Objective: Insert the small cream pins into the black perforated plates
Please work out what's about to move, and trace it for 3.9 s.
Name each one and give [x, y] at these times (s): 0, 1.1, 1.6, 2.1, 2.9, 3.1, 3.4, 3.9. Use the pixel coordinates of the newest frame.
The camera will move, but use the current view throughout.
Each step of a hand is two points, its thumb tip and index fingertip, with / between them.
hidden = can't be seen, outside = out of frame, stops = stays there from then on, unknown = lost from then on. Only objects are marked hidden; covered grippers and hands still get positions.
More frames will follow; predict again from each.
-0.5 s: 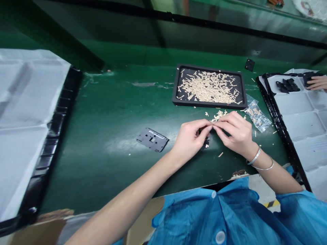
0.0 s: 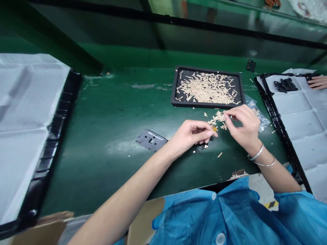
black perforated plate: [152, 141] [152, 141] [152, 141] [152, 141] [180, 134] [207, 131] [198, 127] [197, 128]
small amber and black component: [215, 129] [211, 133] [215, 133] [215, 137] [218, 131] [216, 131] [212, 132] [211, 135]
left hand: [216, 134]/[216, 138] [214, 132]/[205, 142] [217, 133]/[210, 134] [219, 138]/[210, 135] [184, 123]/[180, 123] [210, 124]/[202, 119] [201, 120]/[194, 115] [203, 122]/[194, 117]
right hand: [227, 115]/[222, 118] [215, 131]/[214, 137] [212, 134]/[218, 134] [213, 137]/[217, 135] [215, 129]/[219, 130] [214, 127]/[219, 127] [214, 133]/[216, 134] [213, 136]/[215, 139]

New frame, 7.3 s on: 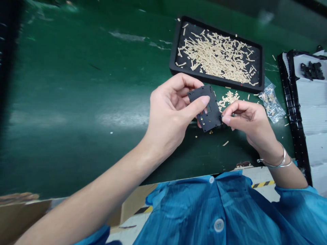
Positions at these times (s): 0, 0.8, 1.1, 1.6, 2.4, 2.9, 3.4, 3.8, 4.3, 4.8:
black perforated plate: [205, 108] [206, 108] [207, 108] [209, 107] [209, 107] [211, 108] [213, 104] [226, 118] [223, 113] [222, 113]
left hand: [220, 98]/[204, 94] [220, 99]/[205, 94] [221, 99]/[206, 93] [221, 99]/[207, 91] [220, 98]/[205, 89] [221, 100]/[205, 91] [215, 98]/[199, 93] [229, 121]/[225, 116] [231, 122]/[220, 104] [231, 125]/[221, 105]
right hand: [221, 119]/[225, 122] [221, 119]/[225, 122] [221, 119]/[226, 121] [222, 119]/[227, 121] [217, 118]/[222, 117] [219, 124]/[225, 120] [219, 120]/[227, 116] [227, 119]/[229, 123] [234, 118]/[237, 116] [232, 114]/[237, 119]

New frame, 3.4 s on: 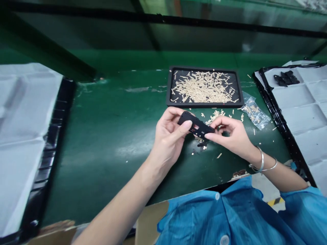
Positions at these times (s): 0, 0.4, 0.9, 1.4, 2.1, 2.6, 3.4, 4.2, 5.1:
black perforated plate: [196, 127] [208, 135] [205, 132] [204, 132] [201, 129] [202, 130] [203, 142] [201, 145] hidden
left hand: [195, 123]/[184, 121] [208, 138]/[208, 133] [212, 138]/[204, 125] [213, 140]/[205, 125] [211, 138]/[199, 120] [212, 140]/[206, 125] [205, 122]/[219, 128] [211, 128]/[221, 121] [180, 111]/[179, 103]
right hand: [203, 138]/[211, 133] [209, 136]/[212, 138] [213, 134]/[216, 132] [212, 131]/[217, 134] [208, 134]/[211, 123] [207, 141]/[215, 134] [208, 132]/[216, 138] [206, 134]/[214, 137] [203, 140]/[203, 140]

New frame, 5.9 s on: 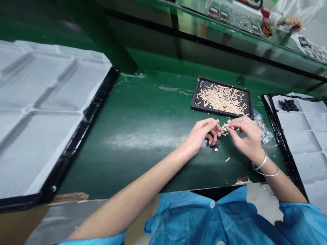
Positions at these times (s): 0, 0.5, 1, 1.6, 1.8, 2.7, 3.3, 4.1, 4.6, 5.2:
small amber and black component: [225, 127] [223, 129] [224, 129] [225, 132] [222, 125] [224, 129] [223, 130] [217, 120] [213, 117] [211, 113]
left hand: [219, 121]/[219, 130] [229, 136]/[221, 141] [226, 131]/[222, 138] [225, 134]/[223, 139] [226, 129]/[224, 133] [223, 131]/[224, 136] [220, 133]/[219, 139] [219, 124]/[215, 127] [217, 121]/[213, 124] [215, 117]/[211, 121]
right hand: [227, 127]/[226, 132] [224, 131]/[225, 131] [227, 129]/[226, 132] [232, 127]/[227, 131] [234, 124]/[229, 123] [227, 130]/[223, 132] [229, 127]/[226, 131] [274, 102]/[280, 98] [282, 107]/[287, 106] [296, 102]/[300, 101]

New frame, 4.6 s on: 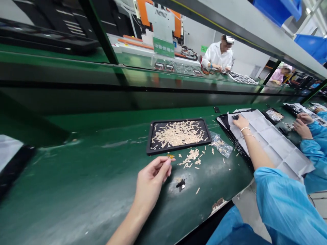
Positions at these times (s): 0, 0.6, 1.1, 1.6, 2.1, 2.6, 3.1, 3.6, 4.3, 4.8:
small amber and black component: [171, 157] [166, 154] [137, 153] [177, 169] [181, 164] [183, 170] [188, 158] [187, 159] [184, 166] [183, 170]
black perforated plate: hidden hidden [152, 182] [127, 202] [127, 202] [127, 202] [139, 190] [138, 175] [169, 167] [167, 167]
black perforated plate: hidden hidden [153, 188] outside stops
left hand: [174, 160]/[173, 163] [171, 157]/[170, 161] [139, 155]/[141, 160] [176, 168]/[175, 178] [179, 164]/[178, 168] [183, 169]/[179, 173] [147, 197]/[142, 187] [152, 165]/[143, 170] [177, 164]/[167, 164] [174, 164]/[164, 162]
right hand: [235, 121]/[238, 119] [240, 114]/[243, 113] [162, 184]/[161, 178] [182, 167]/[180, 170] [183, 164]/[185, 166] [180, 170]/[186, 170] [186, 159]/[191, 161] [185, 160]/[190, 162] [182, 167]/[187, 167] [184, 170]/[187, 172]

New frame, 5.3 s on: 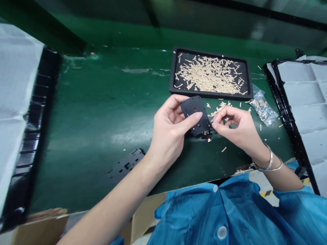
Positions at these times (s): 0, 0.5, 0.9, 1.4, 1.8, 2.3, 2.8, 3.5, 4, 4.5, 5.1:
right hand: [214, 125]/[216, 128] [215, 124]/[220, 129] [214, 125]/[217, 130] [211, 127]/[215, 129] [211, 127]/[215, 127] [211, 126]/[216, 128] [210, 127]/[215, 127] [210, 126]/[215, 127] [203, 124]/[212, 123] [205, 123]/[215, 124] [207, 129]/[218, 125]

